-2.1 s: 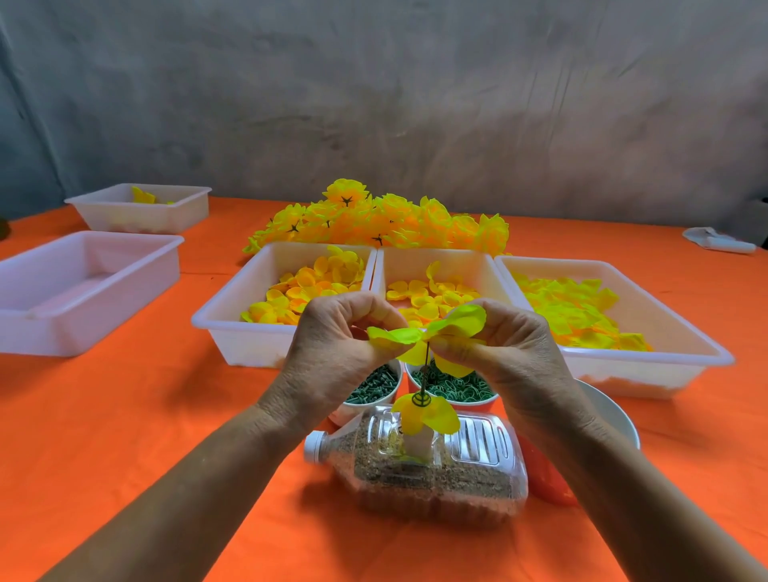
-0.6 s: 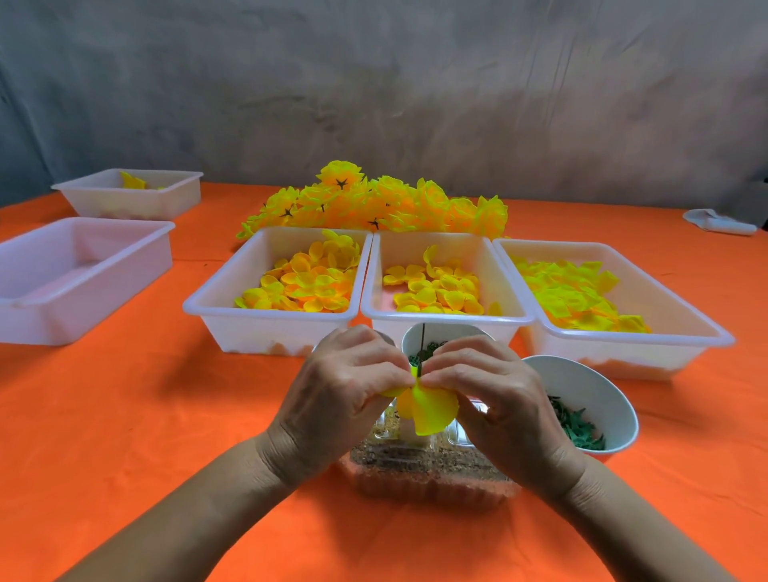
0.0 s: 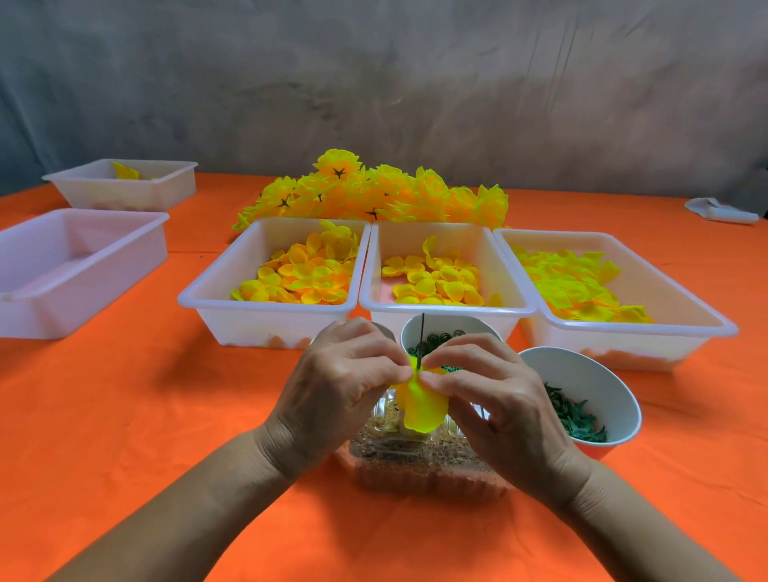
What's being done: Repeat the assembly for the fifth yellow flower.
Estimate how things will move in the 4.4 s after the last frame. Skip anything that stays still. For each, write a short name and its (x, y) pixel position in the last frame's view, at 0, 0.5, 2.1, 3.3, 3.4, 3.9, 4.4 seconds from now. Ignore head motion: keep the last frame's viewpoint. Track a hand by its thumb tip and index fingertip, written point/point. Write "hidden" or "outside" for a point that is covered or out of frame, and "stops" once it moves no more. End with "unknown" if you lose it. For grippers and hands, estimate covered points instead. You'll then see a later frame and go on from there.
yellow four-lobed petal piece: hidden hidden hidden hidden (476, 288) (458, 254) (483, 259)
left hand: (407, 360)/(405, 370) (443, 368)/(433, 361) (450, 376)/(427, 376) (437, 364)/(422, 368) (437, 365)/(423, 368) (438, 365)/(423, 371) (437, 366)/(427, 367)
right hand: (437, 378)/(422, 377) (444, 402)/(425, 381) (459, 303)/(458, 304) (485, 285)/(478, 286) (483, 271)/(478, 269) (457, 251)/(467, 247) (475, 279)/(480, 255)

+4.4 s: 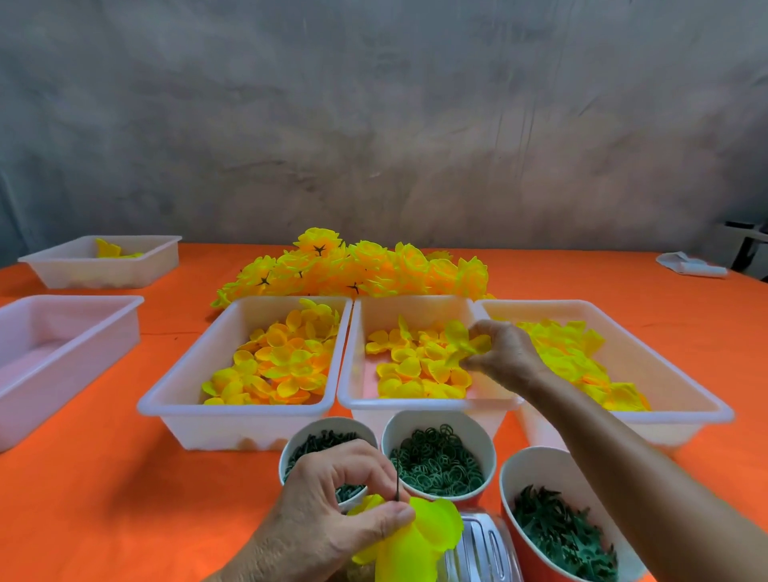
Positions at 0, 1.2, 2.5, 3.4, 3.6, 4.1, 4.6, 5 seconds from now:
yellow rounded petal layer: (408, 535) (406, 519) stops
yellow four-lobed petal piece: (466, 343) (396, 377) hidden hidden hidden hidden hidden hidden
small yellow four-lobed petal piece: hidden hidden hidden (409, 322) (410, 324) (413, 353) (404, 400) (393, 440)
left hand: (418, 504)/(406, 510) (362, 351)/(371, 348) (386, 362)/(385, 361) (386, 357)/(384, 358) (378, 334)/(379, 332) (414, 351)/(405, 355) (401, 402)/(394, 398) (393, 429)/(387, 429)
right hand: (458, 365)/(462, 339) (404, 390)/(421, 378) (393, 336)/(402, 334) (411, 320)/(415, 309) (413, 326)/(413, 312) (415, 354)/(411, 331) (408, 408)/(400, 376) (394, 444)/(383, 409)

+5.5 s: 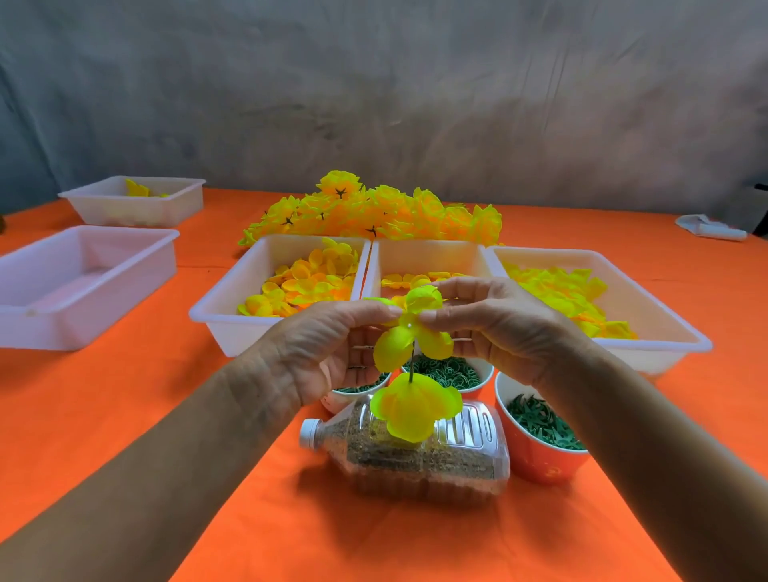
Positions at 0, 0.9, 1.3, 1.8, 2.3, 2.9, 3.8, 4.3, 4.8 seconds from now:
small yellow four-lobed petal piece: (410, 325) (389, 255) (396, 277) hidden hidden hidden hidden hidden hidden
yellow-orange cupped petal layer: hidden hidden hidden hidden (410, 326) (410, 326) (410, 326) (423, 300) (426, 284)
left hand: (404, 319)/(405, 320) (387, 247)/(379, 246) (389, 280)/(396, 275) (390, 264)/(387, 254) (382, 260)/(390, 253) (382, 259)/(390, 253) (382, 258)/(392, 254) (381, 259)/(392, 255) (423, 288)/(415, 280)
right hand: (417, 323)/(408, 302) (473, 270)/(475, 260) (477, 304)/(479, 291) (411, 308)/(422, 308) (449, 292)/(447, 291) (454, 320)/(456, 318) (420, 317)/(427, 312) (424, 321)/(436, 314) (434, 287)/(422, 288)

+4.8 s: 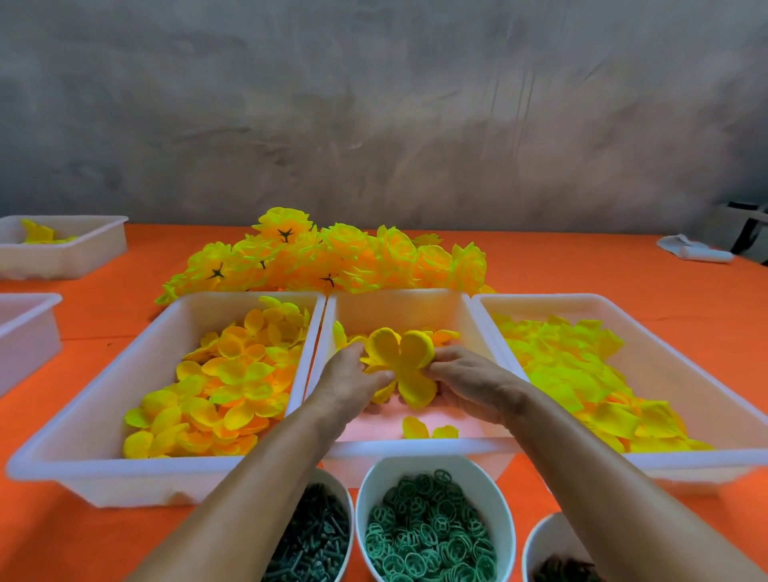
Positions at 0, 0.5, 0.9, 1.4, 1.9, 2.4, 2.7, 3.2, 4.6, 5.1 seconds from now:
yellow-orange cupped petal layer: (398, 365) (391, 359) (399, 365) (406, 369) (413, 387) (403, 412) (403, 412) (403, 412) hidden hidden
yellow cupped four-lobed petal layer: hidden hidden hidden hidden (366, 338) (400, 346) (404, 355) (400, 324) (372, 561) outside
left hand: (394, 370)/(384, 355) (380, 369)/(372, 351) (391, 376)/(373, 353) (418, 374)/(399, 359) (351, 330)/(361, 344) (390, 338)/(403, 353) (411, 355)/(397, 354) (384, 330)/(385, 335) (363, 538)/(356, 564) unknown
right hand: (410, 369)/(393, 371) (409, 384)/(394, 373) (403, 375)/(422, 377) (404, 366)/(431, 370) (407, 384)/(439, 377) (406, 350)/(403, 353) (408, 350)/(412, 356) (414, 322)/(417, 320) outside/(378, 525) outside

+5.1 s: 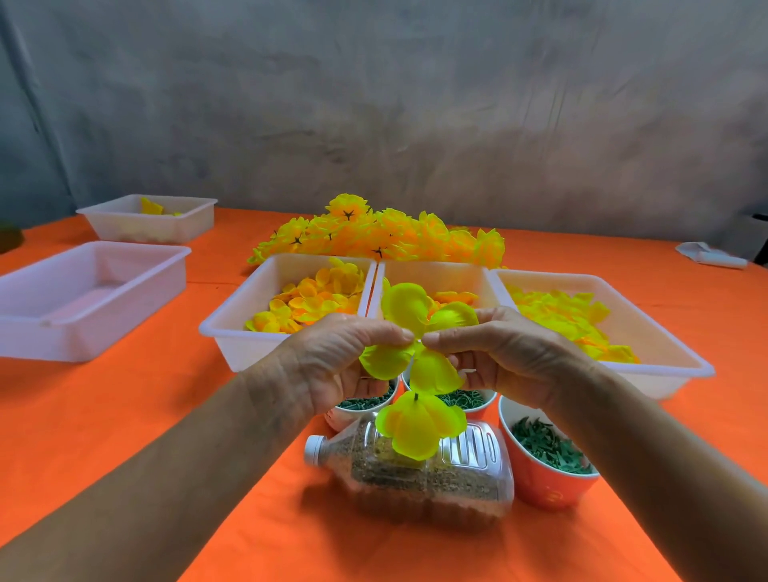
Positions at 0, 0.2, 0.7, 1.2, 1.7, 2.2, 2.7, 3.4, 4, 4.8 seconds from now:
yellow cupped four-lobed petal layer: (418, 338) (421, 345) (417, 349) (421, 358) (422, 383) (420, 392) (419, 406) (429, 411) stops
right hand: (424, 353)/(416, 343) (423, 357)/(418, 350) (422, 359)/(408, 361) (424, 368)/(415, 370) (418, 375)/(419, 365) (421, 396)/(428, 377) (417, 403)/(421, 383) (496, 328)/(495, 321) (554, 338)/(545, 347) (565, 293)/(580, 278)

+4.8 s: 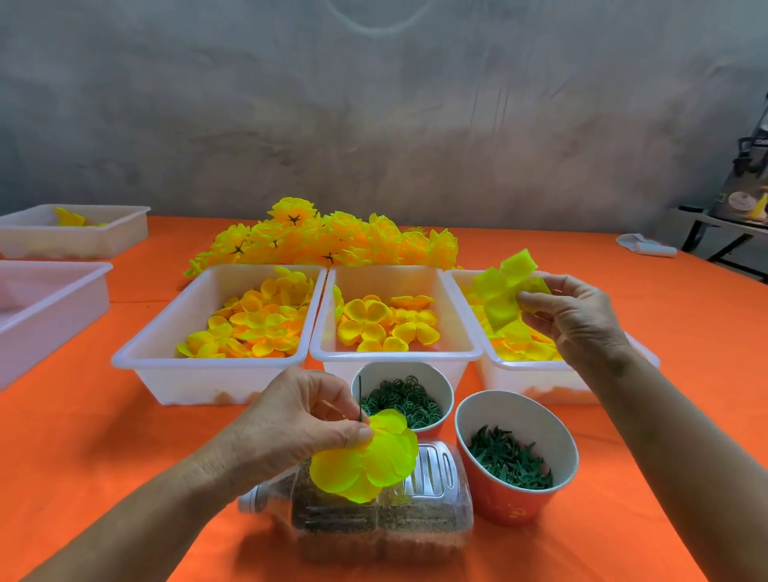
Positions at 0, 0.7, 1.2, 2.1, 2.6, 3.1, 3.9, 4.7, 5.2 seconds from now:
yellow cupped four-lobed petal layer: (366, 450) (358, 459) (357, 461) (358, 461) (361, 470) (361, 470) (361, 470) (358, 481) (378, 463)
yellow pointed petal layer: (511, 288) (364, 351) (359, 366) (360, 384) (356, 397) (364, 427) (367, 448) (366, 449) (371, 445)
left hand: (372, 434)/(360, 430) (383, 430)/(369, 425) (380, 422)/(367, 421) (373, 421)/(369, 407) (345, 409)/(335, 338) (344, 393)/(343, 400) (345, 415)/(347, 423) (388, 422)/(377, 410) (393, 430)/(368, 426)
right hand: (516, 295)/(529, 279) (369, 360)/(380, 346) (363, 384)/(365, 366) (368, 392)/(359, 386) (373, 396)/(358, 387) (381, 395)/(369, 399) (379, 413)/(369, 420) (385, 421)/(361, 425) (499, 332)/(490, 319)

